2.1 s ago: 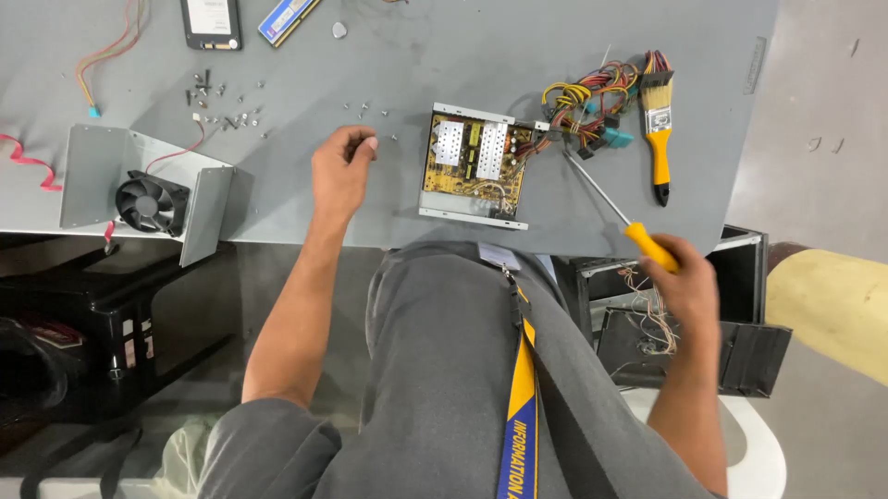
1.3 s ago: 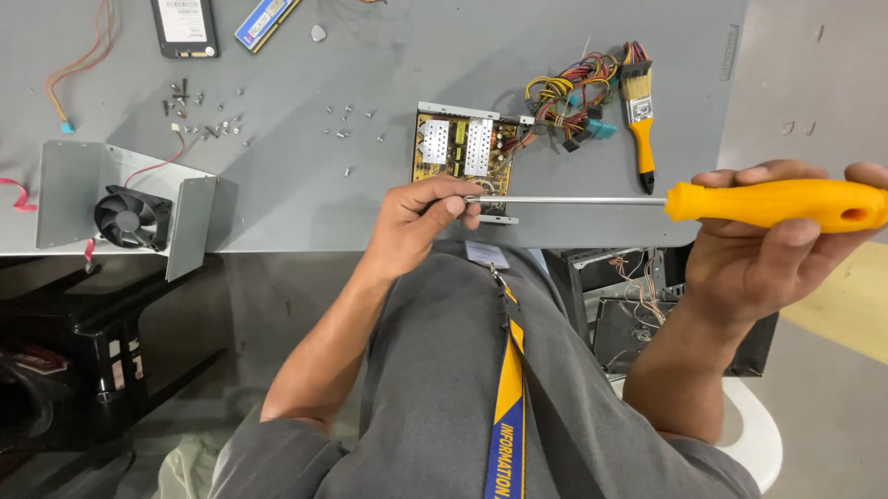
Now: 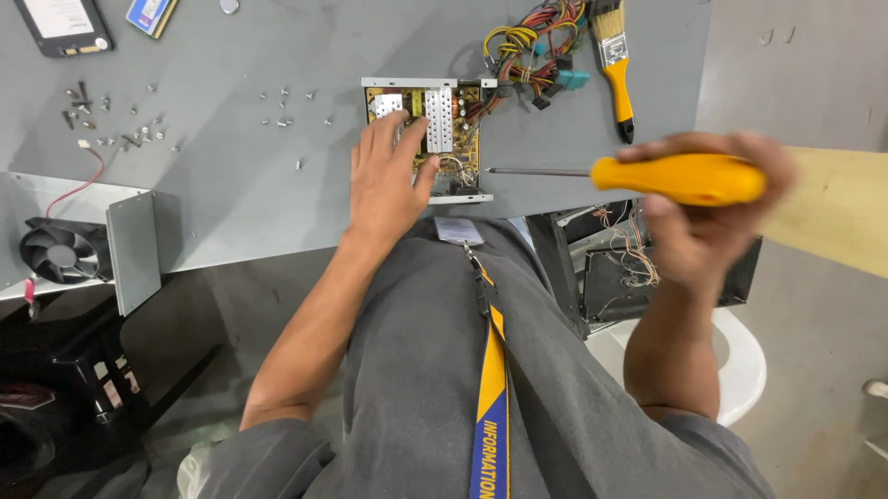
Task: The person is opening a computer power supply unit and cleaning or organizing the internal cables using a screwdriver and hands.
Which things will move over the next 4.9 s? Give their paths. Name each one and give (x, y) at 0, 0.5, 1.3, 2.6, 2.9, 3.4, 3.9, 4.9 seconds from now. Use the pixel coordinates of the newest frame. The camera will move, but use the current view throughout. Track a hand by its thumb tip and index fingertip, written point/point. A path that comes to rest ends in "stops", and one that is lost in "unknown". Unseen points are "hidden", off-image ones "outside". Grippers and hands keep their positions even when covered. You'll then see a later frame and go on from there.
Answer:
yellow-handled screwdriver: (605, 173) (557, 154) (533, 162) (510, 192) (516, 191) stops
left hand: (432, 160)/(423, 124) (431, 150)/(418, 121) (401, 144)/(408, 130) (305, 143)/(317, 117) (318, 129)/(326, 124) (351, 123)/(350, 133) (327, 128)/(355, 137) (371, 137)/(395, 153)
right hand: (653, 192)/(740, 149) (588, 162)/(636, 119) (548, 177)/(587, 147) (514, 212)/(548, 199) (516, 211)/(543, 185) (526, 206)/(538, 181) (563, 211)/(508, 201) (529, 221)/(549, 209)

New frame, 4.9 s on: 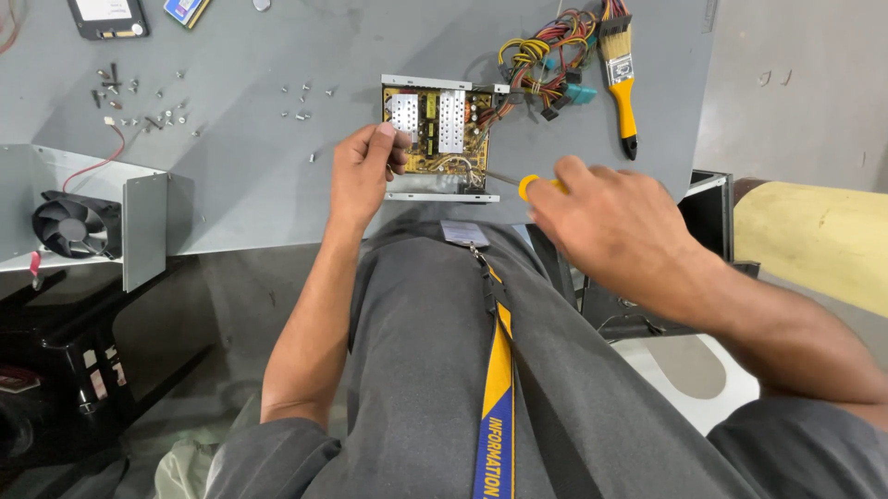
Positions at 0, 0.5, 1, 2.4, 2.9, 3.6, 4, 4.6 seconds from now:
yellow-handled screwdriver: (529, 187) (528, 189) (525, 180) (520, 181) (620, 179) (613, 178) (497, 83) (385, 56)
small silver screw: hidden (415, 134) (423, 139) (424, 142) (427, 164) (426, 176) (349, 118) hidden
left hand: (388, 128)/(409, 147) (408, 142)/(417, 128) (414, 142)/(427, 132) (417, 147)/(430, 137) (417, 163)/(435, 155) (417, 175)/(436, 175) (368, 112)/(392, 96) (420, 147)/(386, 117)
right hand: (536, 214)/(556, 204) (529, 207)/(562, 203) (552, 203)/(548, 190) (525, 195)/(536, 182) (720, 182)/(781, 157) (707, 202)/(790, 157) (578, 90)/outside (404, 68)/(411, 8)

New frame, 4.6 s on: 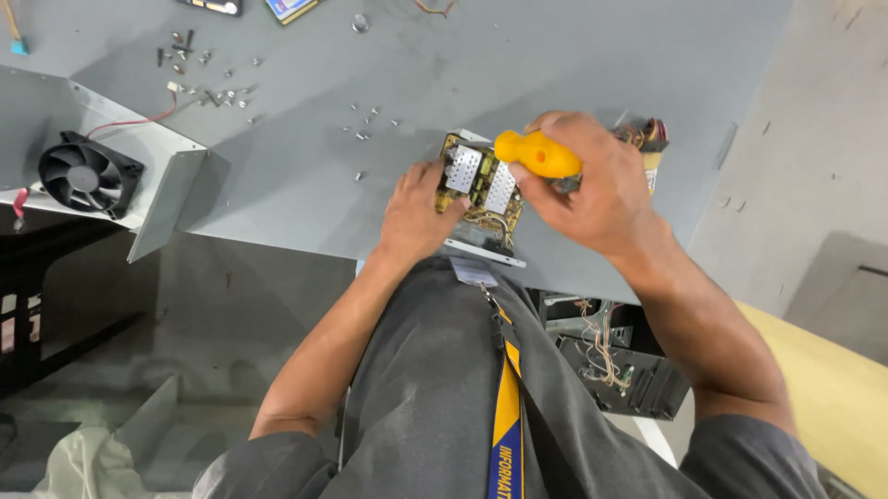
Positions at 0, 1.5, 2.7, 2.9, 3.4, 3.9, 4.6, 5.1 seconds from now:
yellow-handled screwdriver: (508, 147) (476, 147) (478, 163) (482, 157) (481, 158) (479, 160) (482, 153) (476, 162)
open power supply unit with cables: (480, 195) (481, 199) (475, 204) (470, 210) (470, 210) (470, 210) (470, 210) (480, 210)
left hand: (468, 202)/(441, 163) (461, 198)/(441, 160) (454, 165)/(446, 130) (481, 153)/(488, 134) (475, 154)/(461, 169) (471, 156)/(479, 177) (474, 155)/(501, 132) (479, 211)/(442, 164)
right hand: (517, 159)/(550, 123) (489, 167)/(480, 119) (480, 184)/(492, 150) (489, 137)/(520, 133) (480, 162)/(504, 130) (507, 176)/(511, 150) (504, 167)/(518, 145) (505, 191)/(494, 159)

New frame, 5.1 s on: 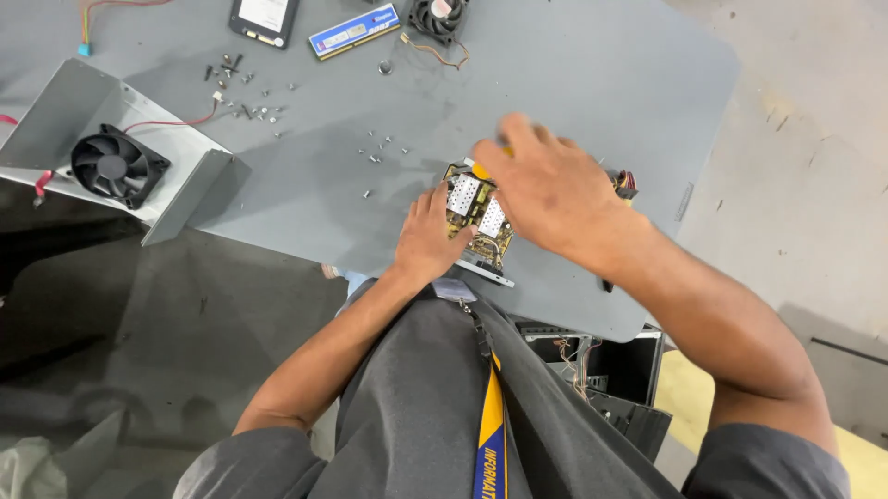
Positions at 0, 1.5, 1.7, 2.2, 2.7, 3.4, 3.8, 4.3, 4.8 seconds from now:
yellow-handled screwdriver: (480, 169) (485, 146) (508, 161) (591, 200) (607, 219) (616, 221) (616, 218) (612, 221) (594, 220)
small silver screw: hidden hidden hidden hidden (437, 186) (449, 189) (450, 186) (452, 184) (449, 208)
left hand: (474, 226)/(442, 184) (445, 196)/(425, 174) (357, 155)/(359, 140) (381, 140)/(382, 149) (434, 177)/(431, 181) (442, 192)/(445, 181) (443, 190)/(446, 178) (444, 185)/(452, 173) (443, 208)/(455, 198)
right hand: (503, 196)/(495, 167) (476, 156)/(490, 123) (532, 160)/(560, 114) (648, 195)/(679, 175) (690, 226)/(719, 207) (706, 232)/(732, 212) (706, 230)/(732, 212) (695, 237)/(729, 218) (677, 222)/(715, 194)

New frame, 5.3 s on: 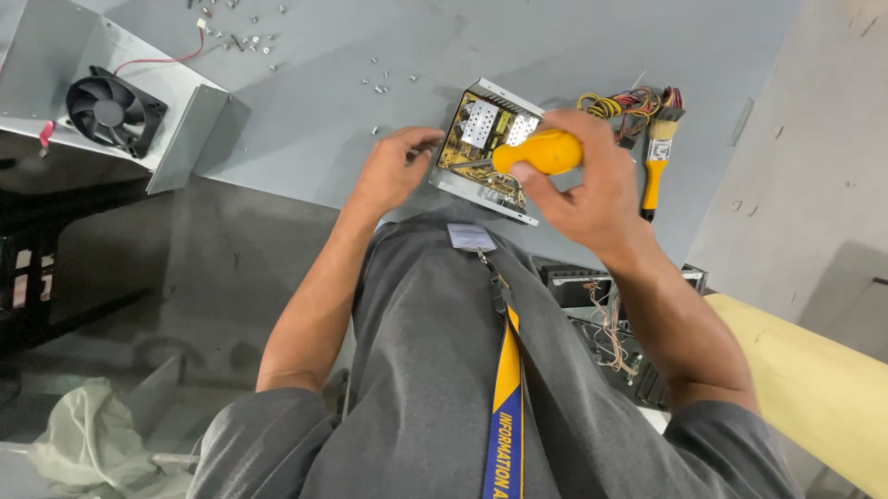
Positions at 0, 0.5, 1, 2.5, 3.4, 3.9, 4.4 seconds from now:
yellow-handled screwdriver: (505, 159) (486, 151) (477, 156) (469, 168) (484, 157) (461, 173) (490, 158)
left hand: (426, 153)/(443, 134) (427, 156)/(445, 140) (456, 167)/(464, 155) (453, 170)/(462, 174) (465, 177)/(470, 166) (462, 188)/(442, 157) (468, 187)/(441, 150)
right hand: (526, 164)/(559, 117) (497, 156)/(517, 108) (470, 164)/(513, 129) (508, 191)/(487, 186) (492, 198)/(470, 178) (450, 180)/(483, 167) (485, 183)/(482, 173)

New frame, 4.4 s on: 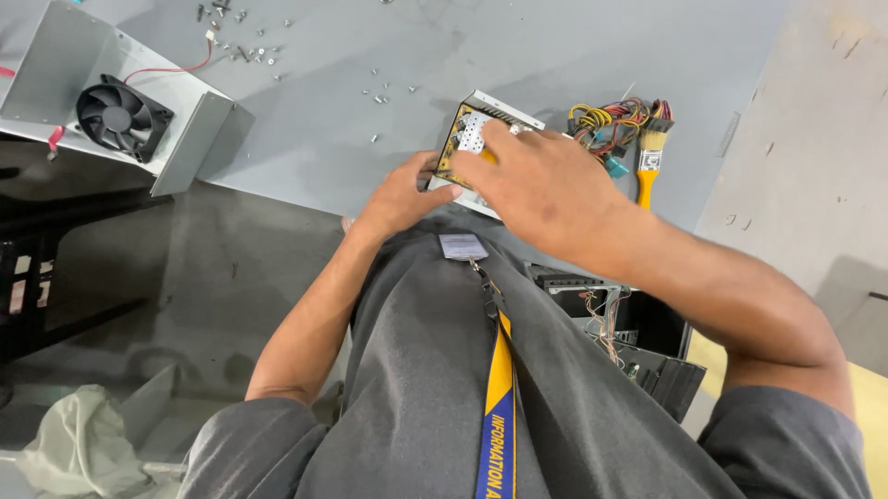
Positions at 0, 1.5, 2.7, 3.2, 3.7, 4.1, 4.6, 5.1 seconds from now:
yellow-handled screwdriver: (486, 158) (536, 133) (726, 199) (722, 209) (695, 180) (627, 154) (595, 140) (593, 140)
small silver screw: hidden hidden (529, 154) (538, 153) (588, 156) hidden hidden hidden
left hand: (465, 190)/(439, 155) (416, 134)/(420, 109) (522, 146)/(530, 157) (534, 148)/(544, 153) (528, 166)/(529, 146) (517, 189)/(524, 165) stops
right hand: (482, 182)/(479, 172) (567, 146)/(596, 102) (863, 222)/outside (862, 228)/outside (754, 181)/(838, 170) (636, 156)/(683, 131) (584, 142)/(619, 121) (584, 143)/(615, 123)

